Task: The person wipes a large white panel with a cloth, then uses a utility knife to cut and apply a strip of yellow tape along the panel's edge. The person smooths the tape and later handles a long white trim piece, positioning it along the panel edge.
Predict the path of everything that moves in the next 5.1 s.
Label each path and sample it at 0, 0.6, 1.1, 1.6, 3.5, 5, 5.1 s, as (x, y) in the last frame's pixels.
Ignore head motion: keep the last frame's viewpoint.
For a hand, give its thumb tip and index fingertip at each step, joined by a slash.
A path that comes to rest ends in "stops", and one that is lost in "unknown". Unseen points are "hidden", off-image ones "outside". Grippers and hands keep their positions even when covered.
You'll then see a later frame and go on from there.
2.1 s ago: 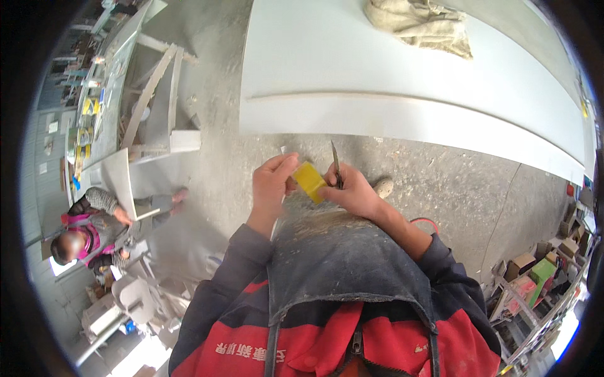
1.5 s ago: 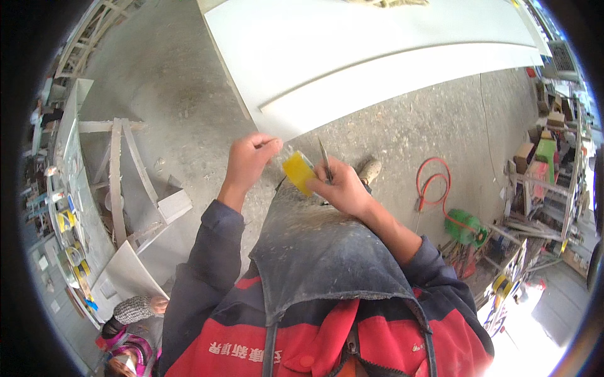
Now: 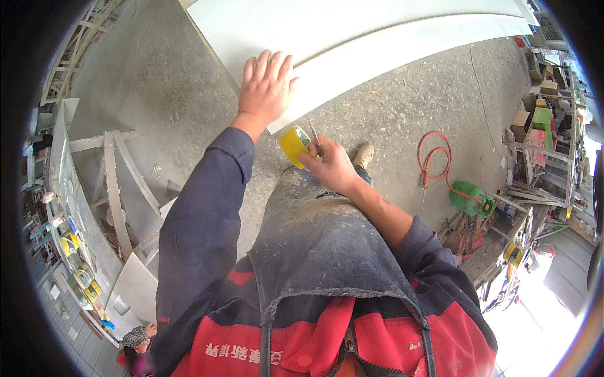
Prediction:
yellow tape roll: (295, 145) (294, 146) (293, 142) (304, 161) (303, 180) (393, 88) (389, 85)
slim metal utility knife: (315, 139) (327, 129) (343, 133) (324, 124) (368, 112) (286, 8) (286, 8)
left hand: (295, 79)/(290, 57) (288, 147)/(271, 135) (300, 140)/(279, 132) (297, 140)/(305, 141) (297, 162)/(299, 163) (338, 102)/(336, 90) (343, 103)/(336, 86)
right hand: (304, 158)/(317, 156) (308, 152)/(322, 151) (340, 143)/(349, 138) (329, 128)/(330, 122) (368, 118)/(369, 114) (365, 122)/(380, 124) (362, 124)/(373, 119)

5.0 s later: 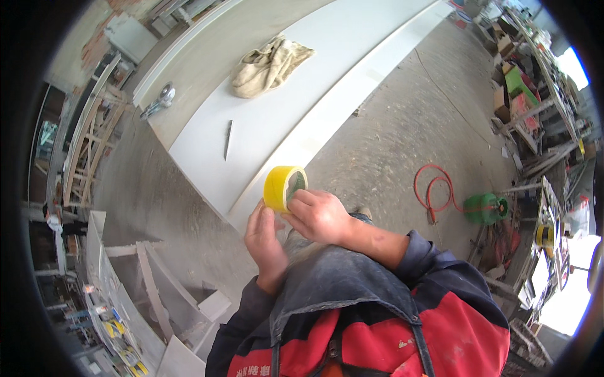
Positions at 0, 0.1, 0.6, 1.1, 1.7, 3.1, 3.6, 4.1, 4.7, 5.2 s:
yellow tape roll: (285, 188) (280, 189) (251, 195) (214, 174) stops
long white trim strip: (342, 79) (342, 79) (342, 79) (342, 79) (340, 100) (359, 100) (374, 97) (386, 113) (429, 84) (491, 117)
left hand: (264, 209)/(268, 198) (266, 210)/(266, 196) (255, 214)/(251, 204) (228, 192)/(220, 179) (237, 220)/(233, 219) (215, 245)/(211, 240) (201, 283)/(195, 278) (285, 254)/(282, 255) (304, 247)/(304, 259) (286, 268)/(287, 275)
right hand: (288, 216)/(298, 213) (286, 218)/(292, 211) (284, 213)/(281, 205) (323, 202)/(321, 198) (356, 96)/(354, 97) (385, 45)/(382, 50) (403, 37)/(400, 40) (409, 34)/(408, 41) (467, 14)/(471, 25) unknown

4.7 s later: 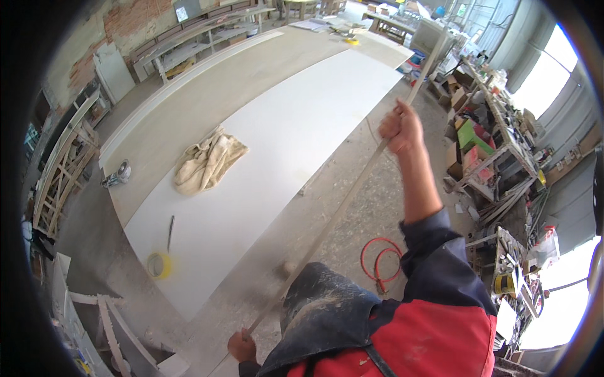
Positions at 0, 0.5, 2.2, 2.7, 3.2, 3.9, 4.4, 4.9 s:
long white trim strip: (370, 166) (445, 192) (145, 310) (159, 254) (185, 191) (366, 173) (367, 191) (333, 242)
left hand: (243, 329)/(244, 339) (232, 343)/(233, 350) unknown
right hand: (400, 98)/(402, 112) (517, 70)/(519, 80) (354, 234)/(356, 227) (370, 237)/(372, 234) (382, 213)/(351, 202) (372, 197)/(363, 191) (387, 181)/(380, 177) (382, 184)/(375, 184)

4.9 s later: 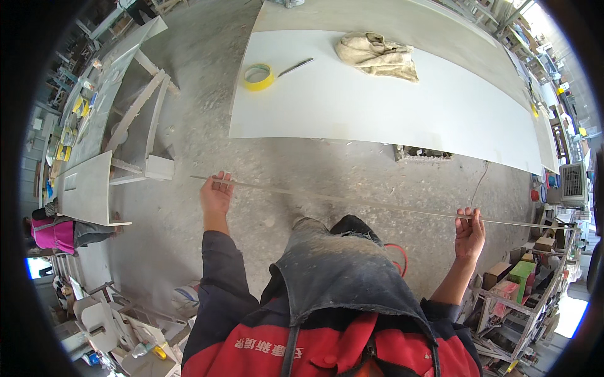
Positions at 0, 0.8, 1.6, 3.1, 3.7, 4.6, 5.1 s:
long white trim strip: (406, 209) (421, 191) (425, 170) (388, 152) stops
left hand: (209, 177)/(216, 174) (184, 164)/(185, 164) (209, 164)/(210, 160) (231, 146)/(227, 143) (236, 142)/(228, 142) stops
right hand: (478, 215)/(474, 210) (455, 190)/(451, 186) (464, 179)/(461, 176) (482, 163)/(478, 160) (484, 164)/(480, 159) (489, 164)/(485, 162) (490, 163)/(486, 160)

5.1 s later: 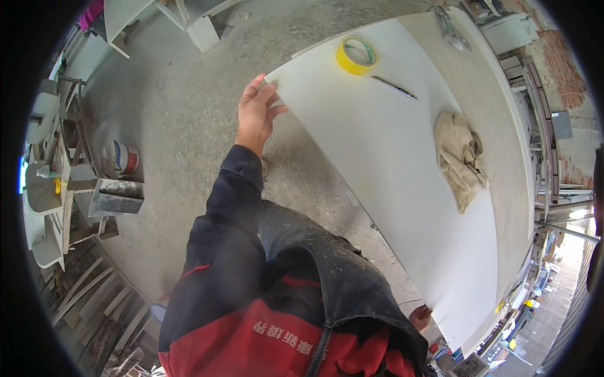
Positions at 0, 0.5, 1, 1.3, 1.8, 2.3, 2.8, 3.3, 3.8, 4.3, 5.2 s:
left hand: (273, 85)/(267, 76) (275, 85)/(267, 76) (276, 84)/(268, 76) (276, 85)/(267, 76) (273, 84)/(267, 76) (270, 84)/(264, 76) (271, 84)/(267, 76) (269, 82)/(267, 76) (268, 82)/(268, 75) (266, 83)/(271, 75) (268, 88)/(283, 84)

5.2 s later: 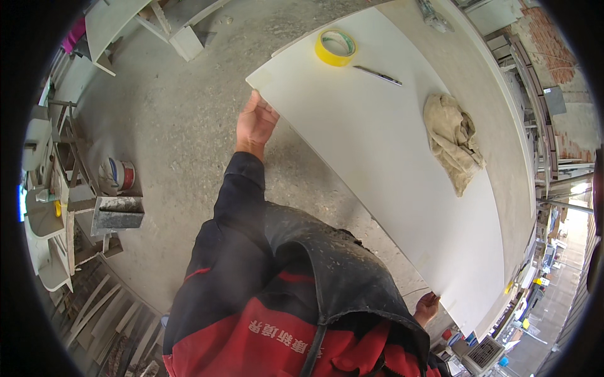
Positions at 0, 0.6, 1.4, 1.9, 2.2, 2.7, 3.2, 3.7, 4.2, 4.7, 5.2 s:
long white trim strip: (380, 228) (379, 225) (380, 228) (383, 234) (385, 237) (385, 243) stops
left hand: (251, 90)/(265, 84) (246, 89)/(255, 88) (250, 86)/(249, 83) (249, 84)/(240, 76) (246, 83)/(240, 78) (310, 152)/(313, 154) (318, 159)/(321, 163) (320, 159)/(325, 165) (335, 175)/(333, 181) (340, 180)/(335, 182) (333, 185)/(330, 175)

